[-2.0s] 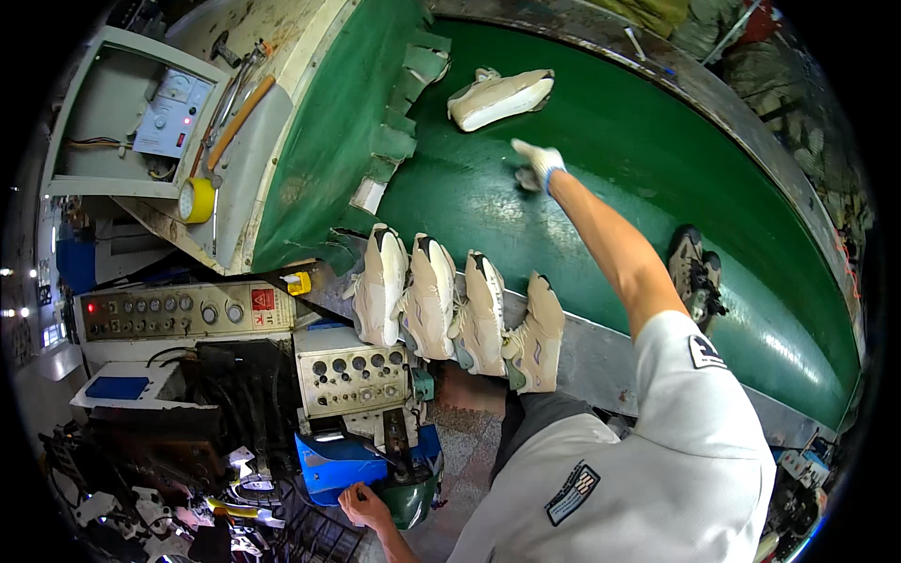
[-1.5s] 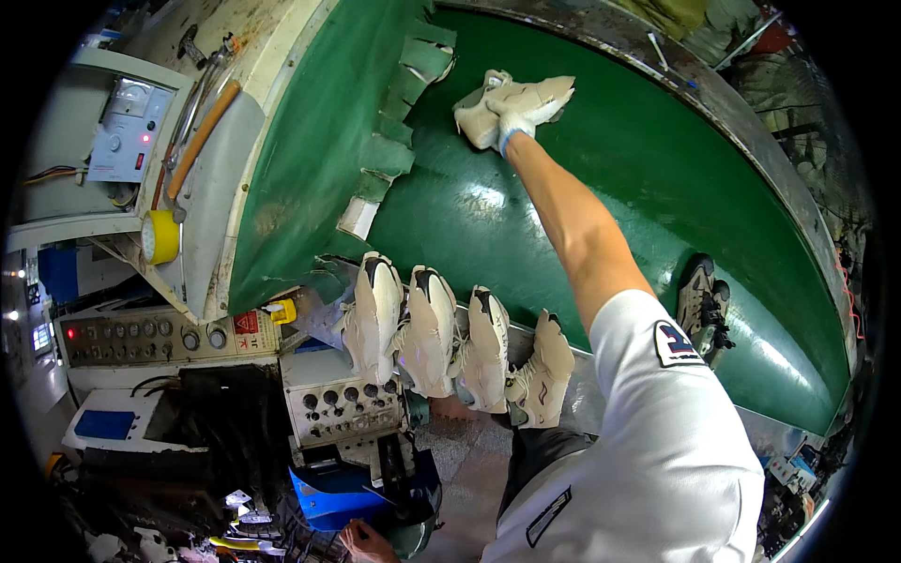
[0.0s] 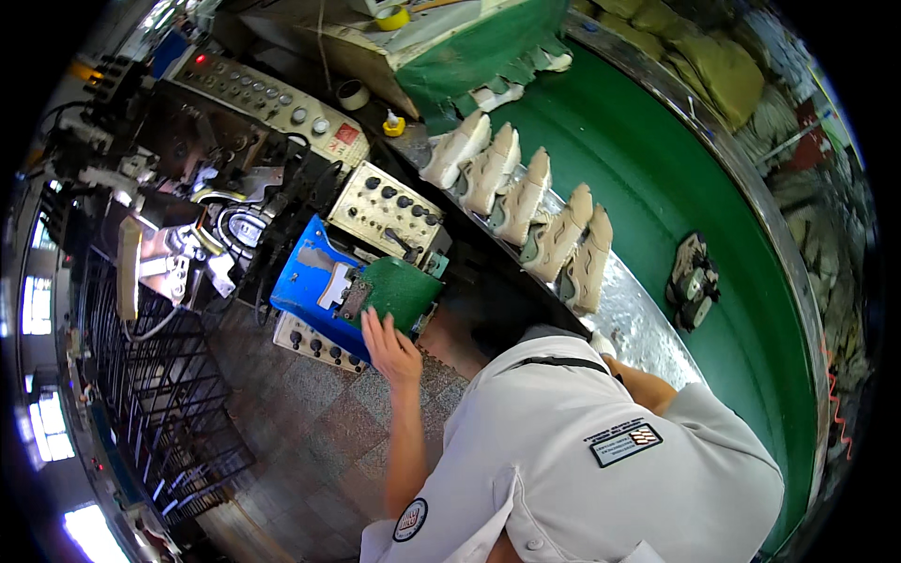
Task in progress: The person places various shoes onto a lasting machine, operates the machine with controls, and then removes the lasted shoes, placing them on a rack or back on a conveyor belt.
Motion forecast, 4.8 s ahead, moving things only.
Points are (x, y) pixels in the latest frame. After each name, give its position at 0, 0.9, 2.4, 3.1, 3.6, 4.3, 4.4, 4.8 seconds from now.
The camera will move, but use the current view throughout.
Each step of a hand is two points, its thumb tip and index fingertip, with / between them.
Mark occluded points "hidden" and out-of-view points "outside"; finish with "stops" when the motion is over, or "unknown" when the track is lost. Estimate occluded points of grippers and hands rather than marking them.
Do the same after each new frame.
beige sneaker upper on last: (588, 260) (588, 260) (588, 260) (582, 255) (485, 266) (321, 451) (318, 457) (309, 466)
left hand: (400, 326)/(392, 313) (504, 415)/(504, 419) (465, 376)/(467, 375) (441, 436)/(441, 437) (459, 421)/(464, 423) (502, 447)/(502, 448) (507, 447)/(508, 449) (469, 435)/(471, 436)
right hand: (579, 348)/(586, 343) (580, 306)/(577, 305) (539, 284)/(539, 265) (558, 279)/(560, 256) (515, 308)/(527, 251) (385, 399)/(337, 376) (381, 404)/(333, 382) (373, 417)/(325, 393)

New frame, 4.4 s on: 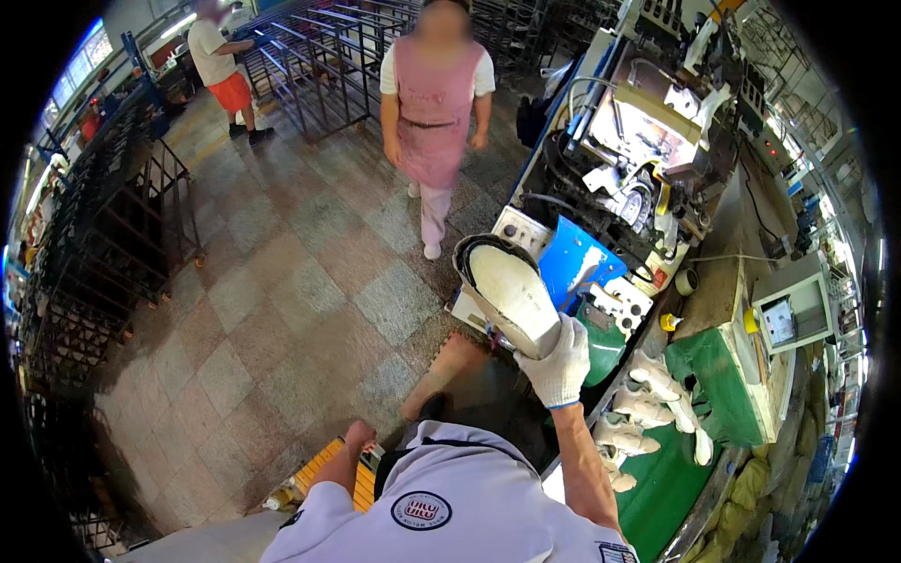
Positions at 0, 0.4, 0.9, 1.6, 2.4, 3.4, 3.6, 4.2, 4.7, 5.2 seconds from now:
beige sneaker upper on last: (508, 294) (500, 283) (497, 287) (498, 316) (484, 341) (520, 343) (567, 374) (583, 516) (576, 508) (576, 508)
left hand: (375, 441)/(373, 442) (390, 403)/(388, 405) (387, 407)/(385, 414) (421, 302)/(426, 311) (479, 300)/(475, 292) (465, 254)/(470, 276) (458, 305)/(461, 318) (501, 316)/(496, 319) (555, 293)/(558, 277) (508, 354)/(499, 349)
right hand: (526, 353)/(567, 315) (513, 343)/(555, 305) (513, 350)/(558, 314) (515, 371)/(555, 334) (516, 393)/(550, 349) (520, 400)/(562, 364) (540, 413)/(570, 398) (579, 484)/(572, 476) (566, 457)/(560, 455) (560, 455)/(555, 455)

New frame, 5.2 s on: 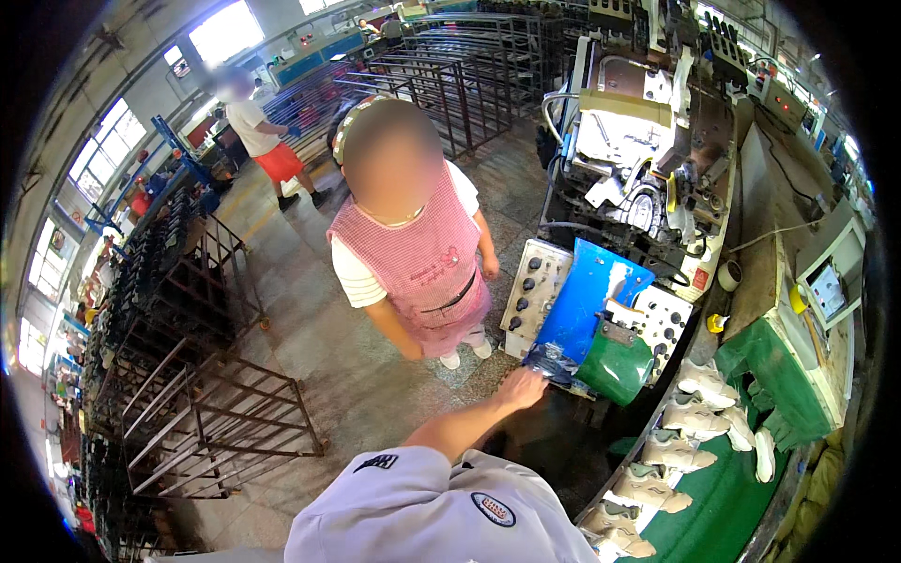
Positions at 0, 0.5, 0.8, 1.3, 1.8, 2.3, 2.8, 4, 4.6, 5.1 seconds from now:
beige sneaker upper on last: (694, 418) (694, 418) (694, 418) (694, 418) (694, 418) (694, 418) (694, 418) (694, 418) (694, 424) (675, 451)
beige sneaker upper on last: (649, 491) (649, 491) (649, 491) (649, 491) (649, 491) (649, 491) (649, 491) (650, 511) (642, 513) (642, 513)
beige sneaker upper on last: (617, 531) (617, 531) (617, 531) (617, 531) (617, 531) (617, 531) (617, 531) (616, 537) (614, 537) (615, 549)
left hand: (545, 384)/(537, 381) (464, 440)/(458, 442) (483, 429)/(477, 430) (459, 439)/(453, 441) (482, 433)/(477, 434) (464, 443)/(459, 444) (487, 418)/(485, 423) (656, 506)/(670, 497) (689, 435)/(703, 413) (673, 459)/(682, 445)
right hand: (608, 481)/(605, 482) (605, 488)/(604, 490) (607, 480)/(605, 485) (605, 477)/(608, 476) (615, 462)/(610, 472) (609, 462)/(609, 470) (589, 471)/(586, 473) (604, 526)/(604, 529) (600, 531)/(603, 539) (601, 544)/(605, 555)

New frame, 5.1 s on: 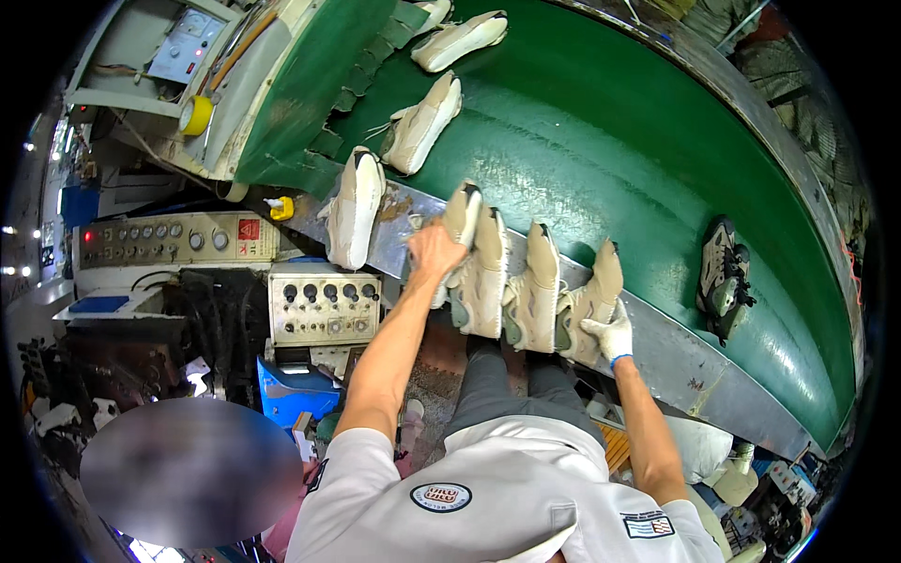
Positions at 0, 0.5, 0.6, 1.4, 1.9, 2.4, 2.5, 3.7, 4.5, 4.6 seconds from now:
beige sneaker upper on last: (355, 208) (356, 209) (364, 208) (394, 237) stops
beige sneaker upper on last: (422, 124) (422, 124) (422, 124) (428, 126) (362, 201) (374, 201) (371, 205) (363, 205) stops
beige sneaker upper on last: (459, 41) (459, 41) (459, 41) (459, 41) (459, 41) (474, 47) (477, 52) (642, 340) (644, 314) (644, 314)
beige sneaker upper on last: (431, 14) (431, 14) (431, 14) (431, 14) (431, 14) (431, 14) (431, 14) (440, 21) (509, 64) (584, 91)
left hand: (458, 241)/(438, 225) (360, 217)/(328, 196) (375, 222)/(348, 203) (436, 131)/(422, 106) (366, 212)/(345, 180) (376, 225)/(356, 191) (374, 229)/(353, 193) (444, 24)/(430, 4) (514, 69)/(495, 58) (588, 96)/(566, 80)
right hand: (583, 322)/(602, 294) (574, 328)/(611, 302) (546, 328)/(590, 300) (532, 324)/(571, 293) (550, 169)/(573, 164) (456, 42)/(480, 51) (473, 46)/(478, 47) (624, 375)/(644, 355) (634, 334)/(663, 325) (658, 264)/(698, 259)

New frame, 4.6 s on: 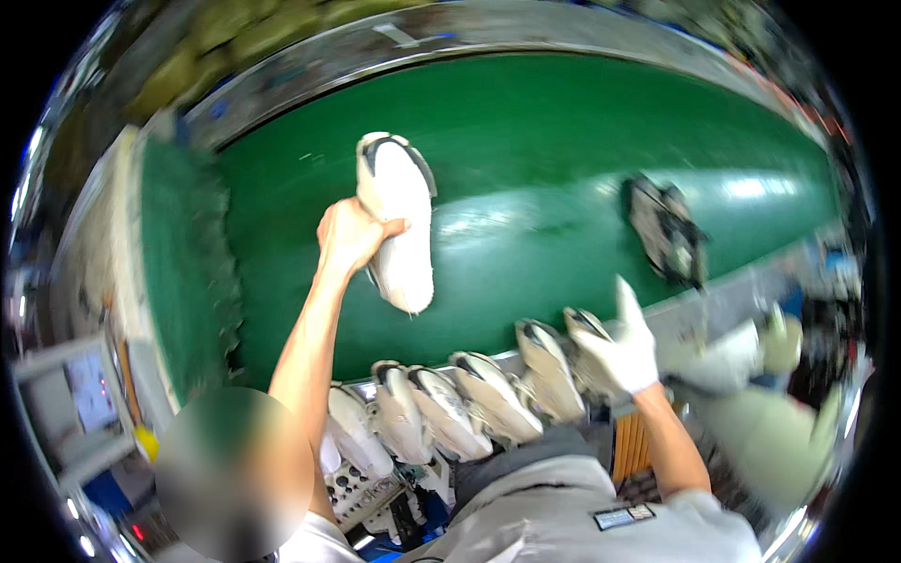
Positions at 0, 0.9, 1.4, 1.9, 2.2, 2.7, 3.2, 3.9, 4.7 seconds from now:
beige sneaker upper on last: (396, 220) (643, 337) (655, 337) stops
green fringed curtain flap: (186, 260) (186, 260) (186, 260) (172, 400) (179, 386) (184, 375) (204, 345) stops
left hand: (401, 228)/(373, 219) (459, 438)/(447, 426) (256, 351)/(248, 325) (138, 374)/(129, 362) (156, 368)/(143, 358) (184, 372)/(174, 364) (310, 460)/(303, 460) (475, 496)/(474, 496) outside
right hand: (576, 339)/(616, 285) (642, 363)/(655, 330) (587, 385)/(596, 351) (513, 431)/(507, 401) (520, 432)/(508, 406) (516, 421)/(503, 401) (532, 404)/(528, 379) (492, 469)/(490, 465) unknown

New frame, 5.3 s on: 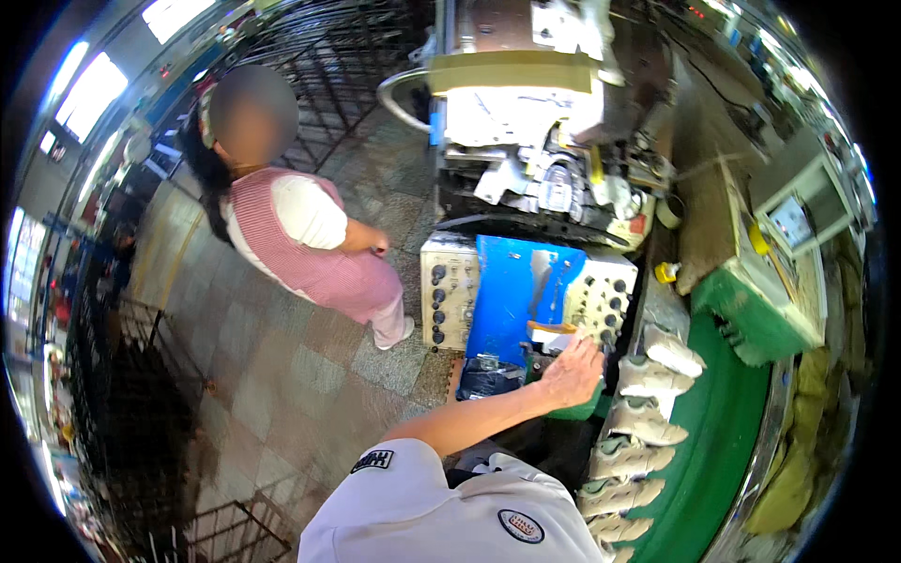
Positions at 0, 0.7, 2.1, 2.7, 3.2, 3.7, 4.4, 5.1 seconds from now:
left hand: (597, 375)/(595, 358) (580, 344)/(575, 338) (591, 360)/(582, 351) (404, 494)/(400, 490) (390, 486)/(389, 489) (322, 450)/(320, 449) (240, 337)/(243, 340) (190, 172)/(189, 174)
right hand: (610, 510)/(602, 517) (581, 533)/(576, 534) (541, 549)/(538, 550) (559, 512)/(559, 511) (520, 476)/(520, 473) (414, 403)/(419, 400) (299, 261)/(304, 266) (277, 219)/(286, 216)

